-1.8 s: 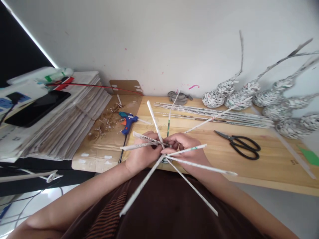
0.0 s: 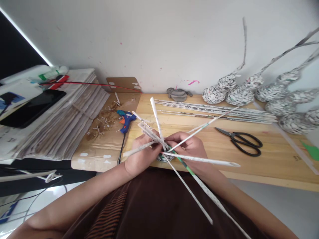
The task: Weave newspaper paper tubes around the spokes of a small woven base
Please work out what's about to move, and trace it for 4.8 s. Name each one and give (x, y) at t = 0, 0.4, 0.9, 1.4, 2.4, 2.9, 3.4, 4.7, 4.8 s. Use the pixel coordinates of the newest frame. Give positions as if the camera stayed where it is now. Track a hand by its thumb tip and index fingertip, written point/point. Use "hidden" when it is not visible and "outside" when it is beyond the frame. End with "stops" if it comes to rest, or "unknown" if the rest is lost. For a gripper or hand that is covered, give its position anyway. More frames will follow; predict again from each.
left hand: (161, 141)/(161, 144) (163, 143)/(164, 142) (165, 143)/(167, 145) (163, 143)/(166, 144) (165, 140)/(166, 141) (165, 140)/(169, 139) (165, 141)/(169, 143) stops
right hand: (169, 142)/(167, 142) (173, 146)/(172, 145) (174, 149)/(173, 151) (177, 150)/(174, 149) (171, 143)/(171, 143) (166, 143)/(171, 143) (177, 137)/(178, 137) (171, 147)/(166, 143) (171, 149)/(165, 144)

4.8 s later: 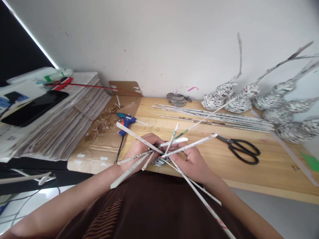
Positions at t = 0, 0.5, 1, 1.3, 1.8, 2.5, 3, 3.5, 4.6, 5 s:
left hand: (162, 149)/(164, 149) (163, 149)/(162, 152) (161, 147)/(161, 153) (161, 147)/(163, 147) (160, 144)/(162, 148) stops
right hand: (168, 153)/(162, 148) (168, 144)/(169, 145) (166, 151)/(165, 153) (164, 157)/(165, 153) (171, 148)/(172, 153) (169, 151)/(167, 151) (165, 149)/(167, 149) (170, 145)/(173, 140) (170, 148)/(171, 145) (170, 148)/(170, 147)

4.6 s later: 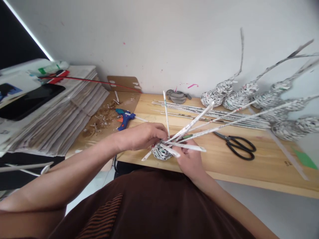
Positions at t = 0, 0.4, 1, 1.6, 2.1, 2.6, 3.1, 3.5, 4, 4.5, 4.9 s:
woven newspaper base with tube spokes: (162, 149) (164, 151) (163, 153) (165, 153) (164, 152) (168, 150) stops
left hand: (162, 139)/(167, 147) (162, 140)/(160, 142) (166, 144)/(167, 143) (166, 144)/(167, 145) (166, 145)/(167, 149) (167, 144)/(165, 142) (164, 143)/(166, 146) (162, 145)/(166, 145) (163, 146)/(167, 144) (161, 143)/(162, 140) (164, 146)/(166, 143)
right hand: (170, 144)/(171, 140) (170, 144)/(170, 142) (172, 150)/(170, 149) (172, 152)/(167, 148) (172, 154)/(168, 151) (176, 146)/(174, 143) (175, 145)/(173, 144) (173, 142)/(171, 137) (170, 142)/(169, 135) (172, 146)/(171, 142) (172, 145)/(168, 141)

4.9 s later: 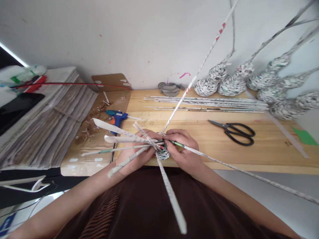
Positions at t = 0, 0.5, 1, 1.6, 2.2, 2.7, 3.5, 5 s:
left hand: (159, 143)/(161, 141) (159, 144)/(158, 146) (160, 146)/(160, 145) (158, 147)/(159, 146) (160, 147)/(160, 142) (159, 145)/(165, 141) (157, 137)/(159, 138) (160, 139)/(168, 140)
right hand: (167, 141)/(163, 138) (168, 139)/(163, 136) (167, 140)/(163, 137) (165, 134)/(166, 137) (168, 139)/(166, 138) (169, 136)/(172, 136) (168, 138)/(160, 137) (169, 142)/(167, 135)

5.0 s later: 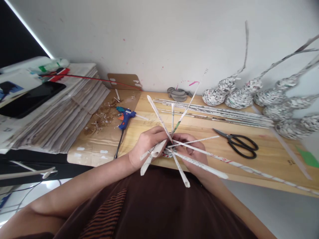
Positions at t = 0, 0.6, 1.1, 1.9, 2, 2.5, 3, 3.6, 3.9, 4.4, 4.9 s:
right hand: (174, 144)/(173, 137) (175, 144)/(173, 138) (179, 144)/(176, 143) (179, 146)/(179, 145) (179, 145)/(179, 143) (173, 148)/(174, 137) (176, 147)/(172, 140) (175, 148)/(175, 144) (174, 147)/(176, 146) (178, 142)/(182, 145) (173, 144)/(172, 139)

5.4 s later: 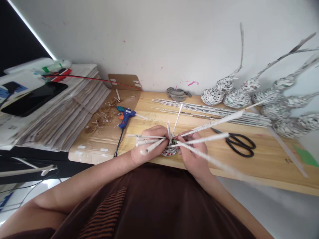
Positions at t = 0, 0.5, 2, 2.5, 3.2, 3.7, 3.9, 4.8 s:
left hand: (166, 139)/(171, 142) (167, 146)/(177, 144) (165, 142)/(169, 144) (169, 143)/(171, 141) (169, 141)/(172, 142) (170, 143)/(169, 145) stops
right hand: (178, 138)/(179, 138) (177, 140)/(176, 138) (174, 151)/(172, 148) (180, 150)/(173, 148) (181, 151)/(175, 149) (182, 142)/(180, 146) (183, 143)/(182, 156) (174, 143)/(174, 140)

